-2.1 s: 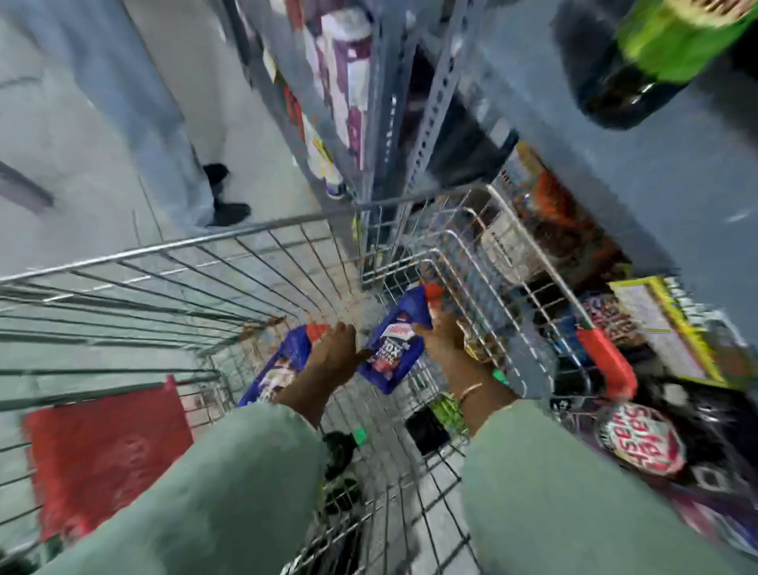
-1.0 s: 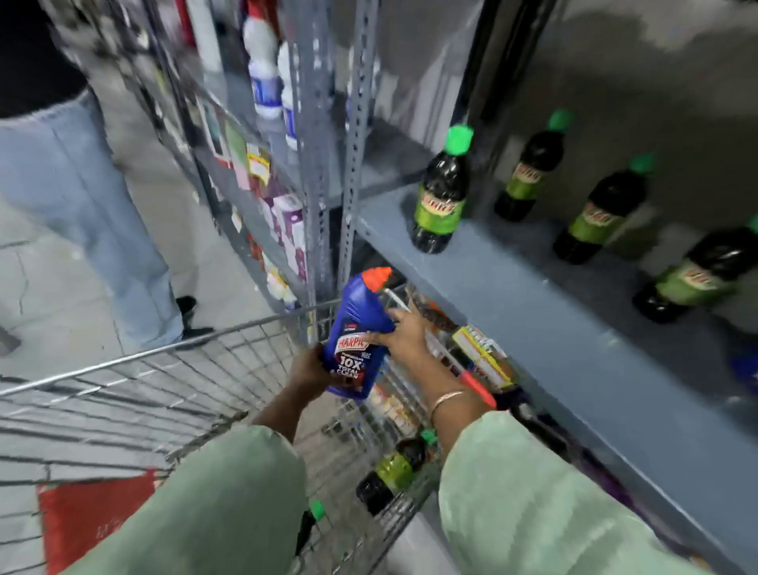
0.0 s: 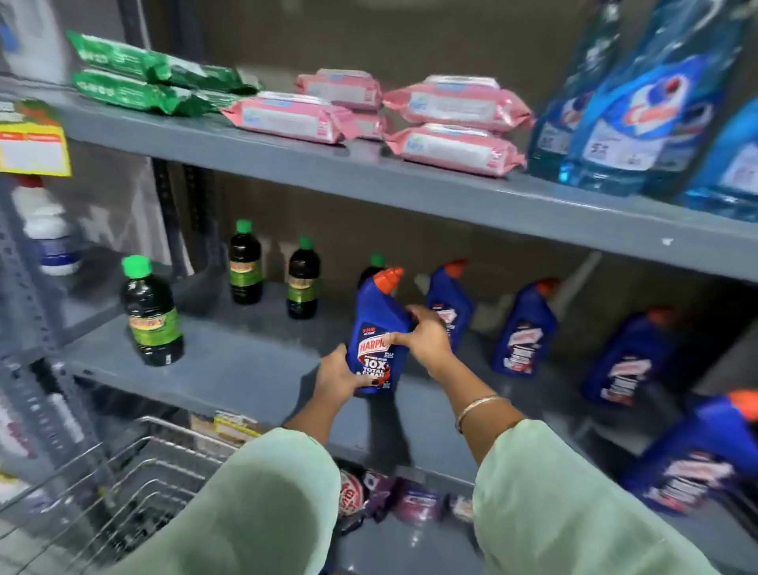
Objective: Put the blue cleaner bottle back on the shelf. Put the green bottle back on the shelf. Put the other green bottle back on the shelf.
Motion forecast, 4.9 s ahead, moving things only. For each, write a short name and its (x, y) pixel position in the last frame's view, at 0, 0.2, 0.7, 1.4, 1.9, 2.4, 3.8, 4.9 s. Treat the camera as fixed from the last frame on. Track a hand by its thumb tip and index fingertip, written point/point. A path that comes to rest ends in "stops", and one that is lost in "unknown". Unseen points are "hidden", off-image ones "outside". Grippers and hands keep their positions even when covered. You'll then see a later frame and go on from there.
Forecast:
blue Harpic cleaner bottle: (378, 334) (427, 349) (441, 362) (439, 374) stops
dark bottle with green cap and label: outside outside outside outside outside outside (233, 324) hidden
left hand: (381, 386)/(362, 362) (426, 403)/(407, 377) (436, 412)/(414, 388) (178, 442)/(169, 438) outside outside (260, 364)/(222, 358) outside
right hand: (383, 343)/(399, 318) (435, 360)/(445, 335) (450, 375)/(458, 343) (245, 416)/(255, 398) (199, 557)/(221, 557) (203, 535)/(226, 529) (227, 301)/(231, 278) outside

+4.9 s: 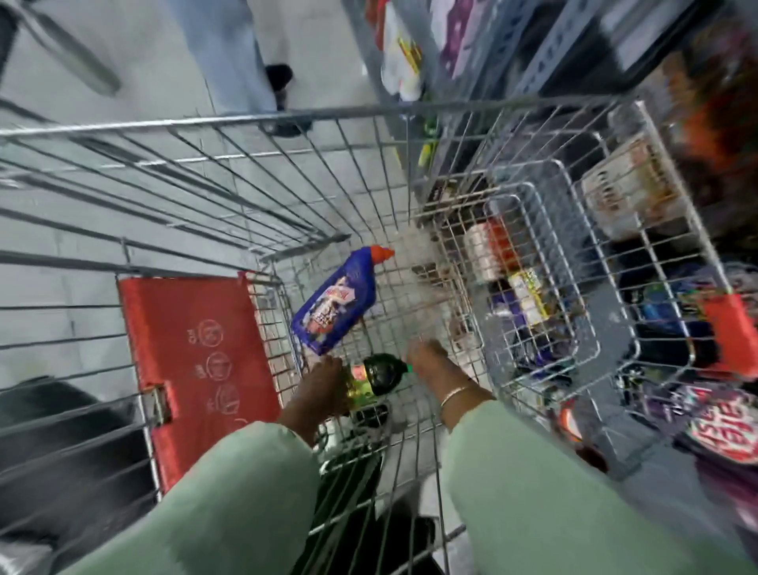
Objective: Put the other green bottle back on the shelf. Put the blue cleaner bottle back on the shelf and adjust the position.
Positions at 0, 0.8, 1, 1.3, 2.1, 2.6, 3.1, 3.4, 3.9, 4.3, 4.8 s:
dark bottle with green cap and label: (370, 378) (585, 199) outside outside outside stops
blue Harpic cleaner bottle: (338, 301) (338, 301) (338, 301) (338, 301) (338, 301) (340, 303) (342, 307) (380, 273) outside hidden hidden
left hand: (346, 400)/(337, 374) (555, 270)/(518, 215) outside outside outside (328, 288)/(305, 291) (336, 322)/(316, 323) (367, 298)/(349, 285) (740, 372)/(696, 307) outside outside
right hand: (412, 350)/(418, 355) (701, 123)/(702, 99) unknown

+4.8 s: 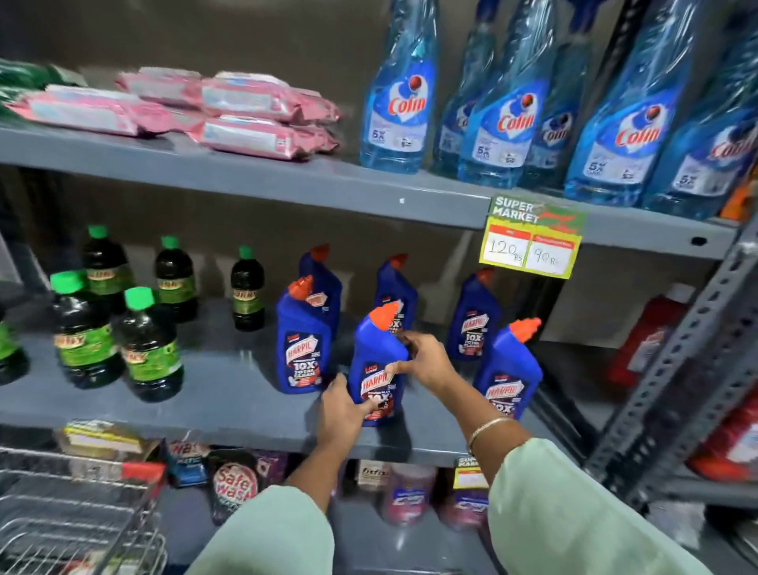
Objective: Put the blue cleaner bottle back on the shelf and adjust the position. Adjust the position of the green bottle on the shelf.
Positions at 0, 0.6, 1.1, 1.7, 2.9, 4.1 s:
blue Harpic cleaner bottle: (303, 340) (303, 340) (303, 340) (303, 340) (302, 353) (300, 362)
blue Harpic cleaner bottle: (378, 365) (388, 353) (397, 365) (401, 369) (397, 376) (397, 376)
left hand: (380, 404)/(356, 387) (381, 400)/(362, 380) (384, 410)/(371, 391) (387, 413)/(373, 393) (284, 394)/(286, 377) (152, 363)/(122, 366)
right hand: (385, 373)/(390, 342) (395, 390)/(400, 362) (397, 405)/(403, 384) (400, 407)/(409, 389) (304, 400)/(322, 377) (216, 409)/(228, 412)

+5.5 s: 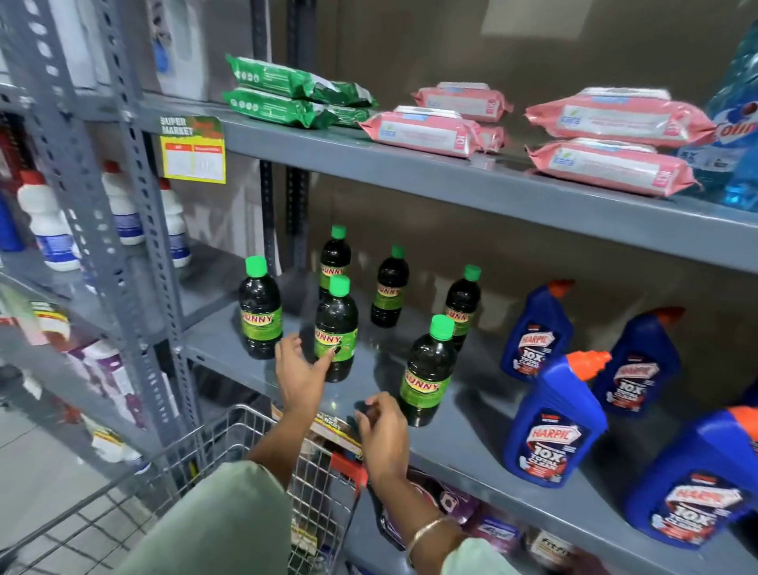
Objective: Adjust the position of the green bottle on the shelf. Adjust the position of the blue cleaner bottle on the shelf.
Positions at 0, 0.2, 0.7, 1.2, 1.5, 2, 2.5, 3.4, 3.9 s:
blue Harpic cleaner bottle: (554, 424) (554, 424) (554, 424) (554, 424) (554, 424) (554, 424) (554, 424) (551, 419) (540, 413)
dark bottle with green cap and label: (335, 331) (336, 331) (344, 335) (340, 338) (342, 335) (350, 341) stops
left hand: (333, 350)/(303, 334) (337, 346)/(322, 318) (342, 349)/(333, 326) (347, 384)/(321, 360) (342, 381)/(322, 364) (350, 386)/(329, 366) (350, 388)/(327, 369) (520, 461)/(499, 424) (513, 466)/(499, 433)
right hand: (356, 412)/(363, 400) (330, 384)/(350, 366) (327, 378)/(347, 359) (393, 423)/(414, 416) (394, 406)/(431, 392) (404, 415)/(437, 400) (402, 415)/(438, 399) (547, 484)/(562, 463) (538, 478)/(546, 456)

